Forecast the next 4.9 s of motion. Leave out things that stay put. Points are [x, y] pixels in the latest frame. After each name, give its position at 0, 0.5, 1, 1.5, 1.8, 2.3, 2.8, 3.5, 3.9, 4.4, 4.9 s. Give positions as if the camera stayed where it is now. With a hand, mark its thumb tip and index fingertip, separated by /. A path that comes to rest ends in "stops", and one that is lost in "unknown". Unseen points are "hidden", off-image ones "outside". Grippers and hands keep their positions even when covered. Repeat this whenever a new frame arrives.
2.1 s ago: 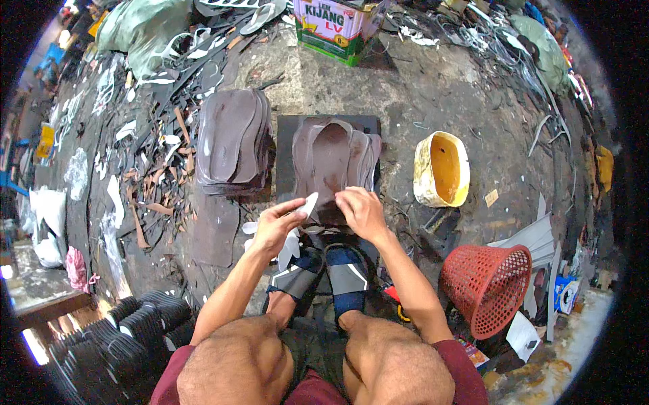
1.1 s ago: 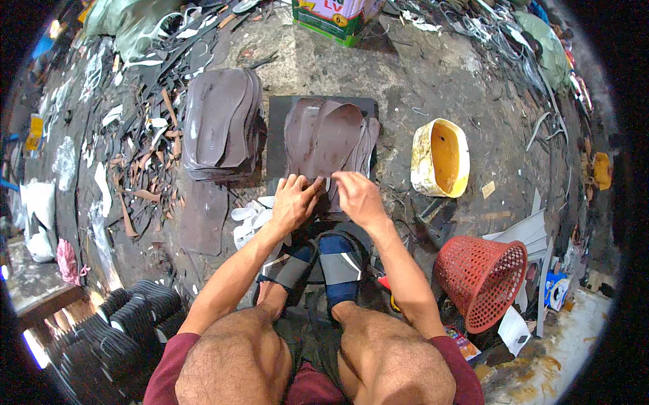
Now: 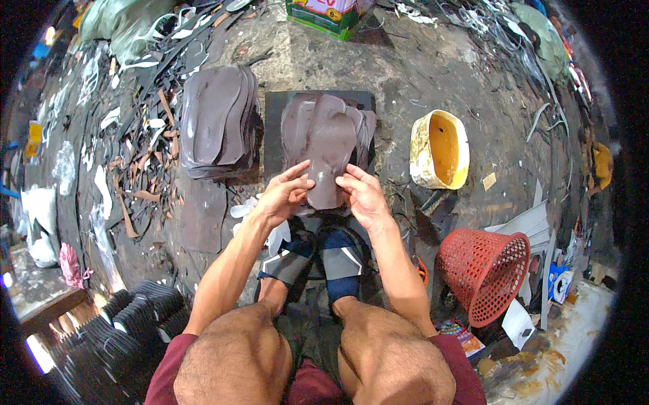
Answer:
brown sole-shaped sheet: [330, 154] [263, 111] [208, 109] [208, 109] [208, 109] [208, 109] [208, 109] [208, 109] [208, 109] [208, 109] hidden
brown sole-shaped sheet: hidden [333, 142] [332, 152] [379, 136] [324, 165] [353, 127] [324, 144] [324, 139] [323, 143] [315, 167] [212, 106]
small white oval insert: hidden hidden hidden hidden [248, 211] [323, 176] [322, 181] [320, 188] hidden hidden hidden
left hand: [311, 184]/[310, 163] [251, 141]/[236, 111] [251, 192]/[245, 177] [268, 217]/[263, 209] [251, 216]/[250, 208] [319, 186]/[318, 180] [310, 199]/[313, 186] [326, 208]/[318, 198] [310, 177]/[300, 156] [297, 170]/[301, 159] [203, 132]/[183, 115]
right hand: [339, 176]/[338, 163] [329, 159]/[329, 144] [329, 118]/[330, 113] [455, 175]/[471, 157] [312, 251]/[308, 243] [377, 146]/[374, 137] [330, 189]/[325, 178] [331, 189]/[331, 178] [327, 203]/[327, 185] [320, 180]/[312, 160] [340, 128]/[346, 116]

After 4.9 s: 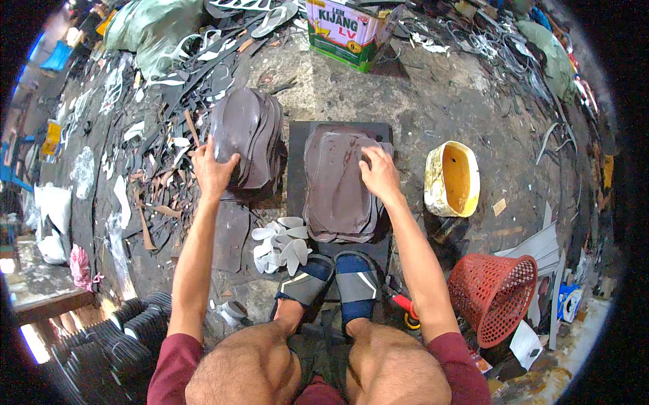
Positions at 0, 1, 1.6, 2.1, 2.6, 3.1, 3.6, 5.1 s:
brown sole-shaped sheet: [348, 185] [349, 185] [366, 178] [342, 194] [358, 144] [343, 168] [342, 167] [227, 132]
small white oval insert: hidden [276, 227] [292, 225] [325, 239] [339, 202] [336, 209] [334, 216] hidden
left hand: [230, 156]/[211, 138] [275, 238]/[277, 221] [298, 232]/[288, 220] [321, 252]/[322, 239] [335, 215]/[337, 202] [334, 222]/[335, 212] [337, 230]/[335, 221] [227, 155]/[196, 140]
right hand: [360, 160]/[365, 148] [362, 156]/[353, 148] [392, 198]/[393, 180] [375, 238]/[380, 220] [388, 175]/[387, 161] [351, 214]/[348, 205] [343, 215]/[345, 208] [349, 190]/[353, 171]

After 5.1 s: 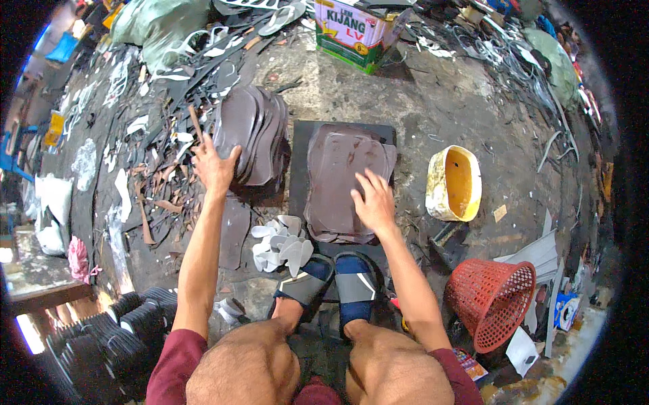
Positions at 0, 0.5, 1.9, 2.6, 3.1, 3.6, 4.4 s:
broad brown sheet: [338, 185] [343, 184] [335, 183] [349, 155] [339, 178] [338, 168] [347, 189]
small white oval insert: hidden hidden [339, 219] [344, 208] [343, 205] [340, 215] hidden
left hand: [234, 150]/[204, 133] [305, 256]/[295, 246] [334, 224]/[330, 219] [337, 221]/[340, 210] [337, 224]/[341, 209] [341, 232]/[341, 220] [339, 213]/[334, 195]
right hand: [355, 191]/[360, 172] [360, 168]/[356, 167] [357, 211]/[354, 189] [359, 205]/[359, 197] [366, 200]/[366, 194] [349, 210]/[350, 202] [371, 205]/[380, 193]

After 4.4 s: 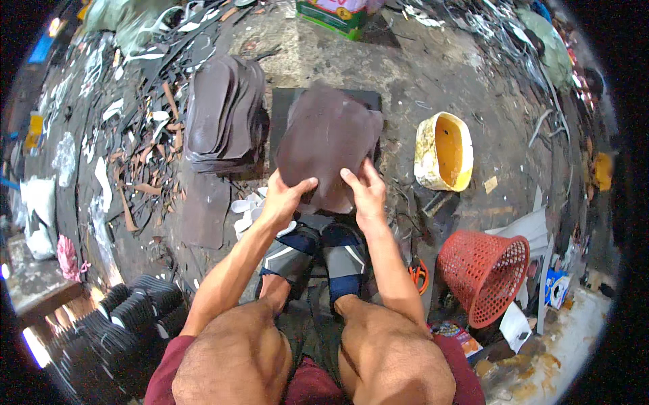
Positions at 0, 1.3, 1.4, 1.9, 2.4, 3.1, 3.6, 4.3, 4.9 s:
broad brown sheet: [322, 152] [211, 102] stops
wide brown sheet: hidden [318, 141] [318, 141] [318, 141] [319, 142] [314, 138] [316, 130] [315, 129] [316, 153]
small white oval insert: hidden [227, 201] [233, 191] [306, 172] [295, 171] [313, 176] [325, 178] [324, 181] hidden
left hand: [315, 177]/[308, 159] [226, 210]/[222, 211] [240, 202]/[237, 205] [300, 187]/[297, 178] [290, 186]/[290, 175] [313, 199]/[314, 186] [319, 194]/[325, 179] [324, 201]/[323, 190] [307, 186]/[302, 169]
right hand: [349, 167]/[358, 154] [351, 173]/[360, 155] [339, 187]/[338, 173] [335, 195]/[328, 177] [345, 194]/[334, 181] [334, 186]/[331, 176] [340, 175]/[339, 168] [334, 174]/[333, 168] [343, 167]/[353, 154]

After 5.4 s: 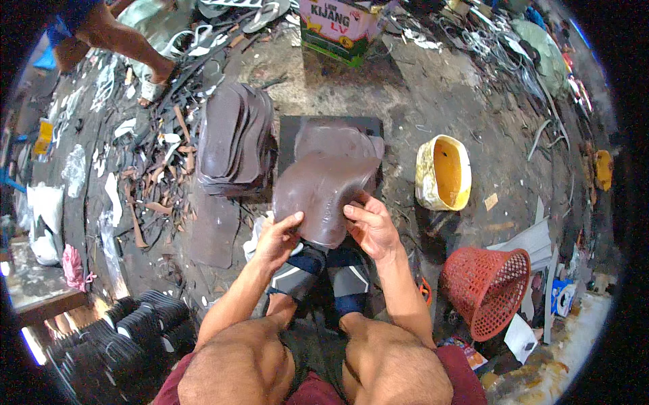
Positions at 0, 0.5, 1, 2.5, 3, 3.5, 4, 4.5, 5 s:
wide brown sheet: [324, 184] [232, 121] [233, 135] stops
wide brown rectangular sheet: hidden [336, 176] [336, 176] [347, 180] [343, 168] [342, 164] [341, 165] [351, 171] [354, 195]
small white oval insert: hidden hidden hidden [304, 191] [318, 198] [331, 205] hidden hidden hidden
left hand: [299, 213]/[298, 203] [209, 151]/[206, 136] [242, 210]/[231, 199] [301, 204]/[297, 199] [321, 219]/[321, 210] [323, 214]/[326, 202] [328, 226]/[325, 213] [326, 203]/[312, 182] [262, 210]/[259, 201]
right hand: [348, 208]/[342, 184] [350, 194]/[351, 182] [332, 211]/[334, 204] [340, 232]/[346, 209] [339, 213]/[338, 203] [343, 207]/[343, 198] [338, 216]/[338, 207] [379, 192]/[385, 179] [389, 183]/[393, 178]

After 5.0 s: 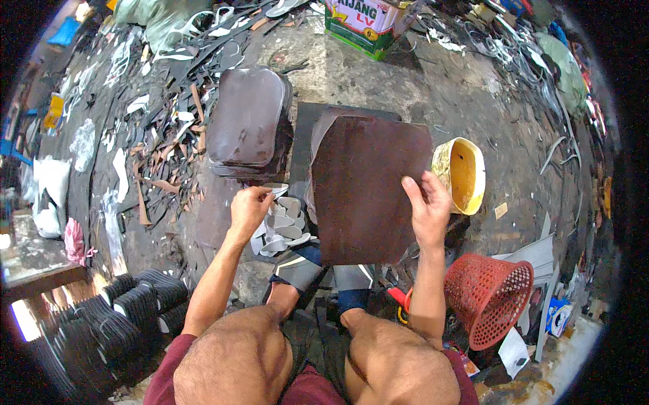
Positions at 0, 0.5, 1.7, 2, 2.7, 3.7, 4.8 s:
wide brown rectangular sheet: [367, 188] [357, 168] [357, 168] [377, 147] [358, 155] [352, 166] [352, 166]
small white oval insert: [276, 190] [288, 216] [321, 174] [338, 190] hidden hidden hidden
left hand: [272, 196]/[269, 186] [279, 218]/[273, 215] [324, 183]/[322, 177] [334, 203]/[335, 195] [335, 207]/[336, 196] [321, 177]/[296, 146] [225, 130]/[200, 113]
right hand: [404, 179]/[408, 175] [305, 222]/[305, 210] [366, 208]/[363, 186] [379, 189]/[377, 175] [352, 199]/[353, 187] [388, 176]/[388, 167] [335, 214]/[336, 199]

